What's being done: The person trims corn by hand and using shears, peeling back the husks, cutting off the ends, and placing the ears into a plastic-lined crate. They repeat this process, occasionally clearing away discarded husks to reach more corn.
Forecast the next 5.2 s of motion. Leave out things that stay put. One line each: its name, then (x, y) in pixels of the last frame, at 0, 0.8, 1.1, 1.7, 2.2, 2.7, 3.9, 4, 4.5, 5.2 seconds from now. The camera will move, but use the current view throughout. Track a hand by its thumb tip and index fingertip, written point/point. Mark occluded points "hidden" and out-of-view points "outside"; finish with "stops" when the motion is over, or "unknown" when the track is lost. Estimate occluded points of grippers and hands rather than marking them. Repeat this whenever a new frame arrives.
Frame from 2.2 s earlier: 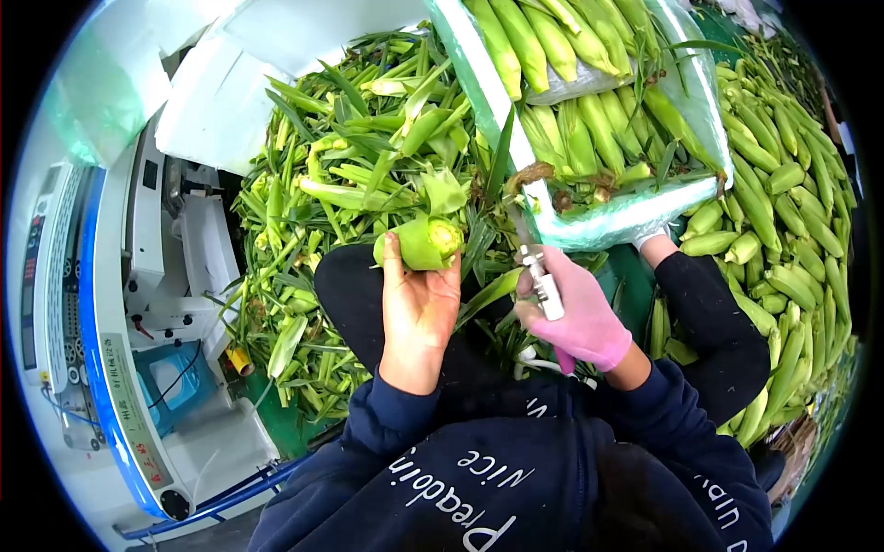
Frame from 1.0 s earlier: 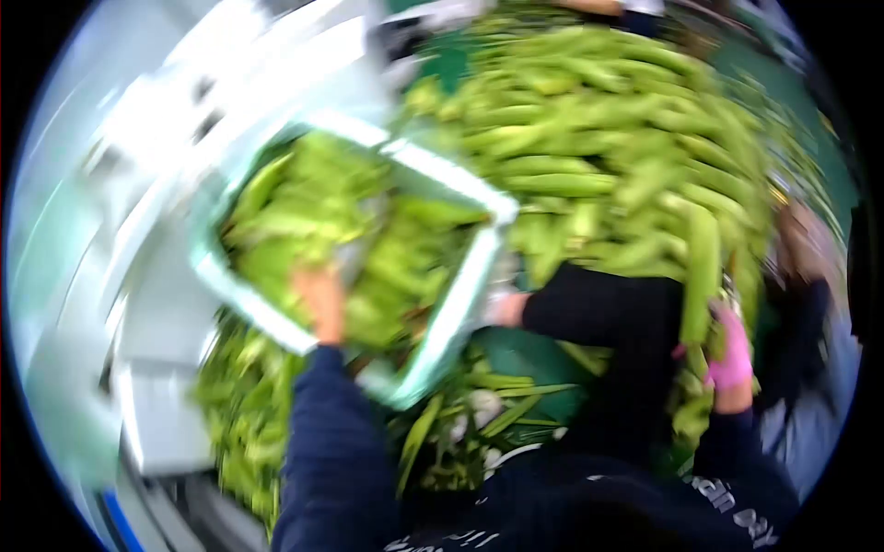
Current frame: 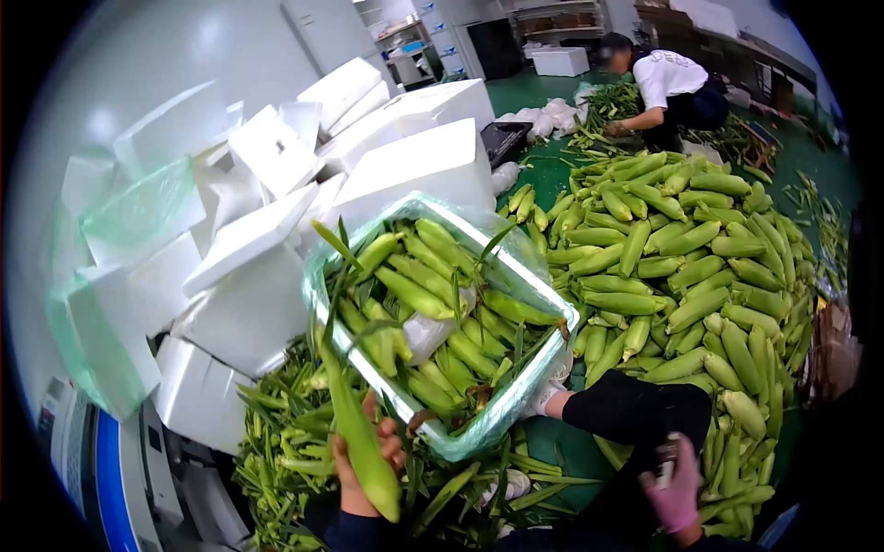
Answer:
pink-handled pruning shears: (667, 466) (455, 483) (434, 462) (435, 482) (426, 462) (467, 471) (635, 419) (719, 413) outside (484, 470)
green ear of corn: (359, 439) (395, 504) (371, 502) (374, 481) (382, 494) (439, 488) (543, 446) (606, 447) hidden hidden
green ear of corn: (362, 328) (362, 328) (362, 328) (362, 328) (362, 328) (362, 328) (362, 328) (362, 328) (376, 310) (404, 488)
left hand: (334, 433)/(372, 402) (415, 491)/(437, 497) (368, 492)/(392, 479) (328, 484)/(338, 481) (422, 520)/(395, 479) (465, 515)/(446, 459) (465, 409)/(475, 395) (412, 357)/(412, 347) (399, 325)/(386, 301) (382, 467)/(423, 459)
right hand: (645, 476)/(672, 438) (468, 502)/(442, 478) (431, 481)/(424, 477) (422, 500)/(426, 468) (410, 489)/(415, 481) (462, 496)/(455, 483) (614, 442)/(604, 424) (673, 437)/(663, 423) (711, 506)/(689, 508) (480, 496)/(472, 472)

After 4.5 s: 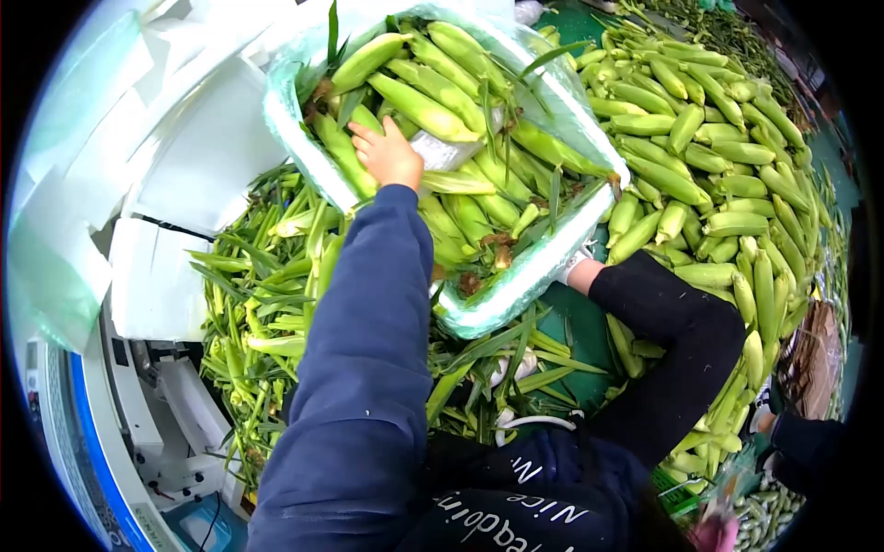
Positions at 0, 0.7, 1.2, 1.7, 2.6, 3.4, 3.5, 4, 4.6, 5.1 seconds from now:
pink-handled pruning shears: (718, 508) (537, 374) (485, 384) (437, 390) (435, 394) (443, 479) (405, 485) (332, 345) (502, 382) (534, 387)
green ear of corn: (369, 127) (421, 399) (411, 431) (404, 454) (344, 389) (299, 467) (329, 470) (336, 476) (413, 433) (490, 413)
corn stalk end with husk strip: hidden hidden hidden hidden (404, 345) (389, 456) (356, 455) (271, 330) hidden hidden
left hand: (400, 147)/(383, 116) (390, 370)/(450, 355) (380, 436)/(424, 392) (381, 460)/(409, 411) (288, 425)/(299, 391) (250, 445)/(286, 449) (269, 448)/(300, 430) (282, 474)/(314, 436) (384, 454)/(421, 404) (461, 390)/(466, 368)
right hand: (727, 452)/(702, 443) (532, 415)/(515, 373) (498, 425)/(474, 392) (444, 428)/(434, 413) (426, 422)/(419, 371) (466, 515)/(427, 497) (428, 524)/(383, 497) (330, 367)/(335, 352) (480, 421)/(478, 415) (548, 429)/(530, 400)

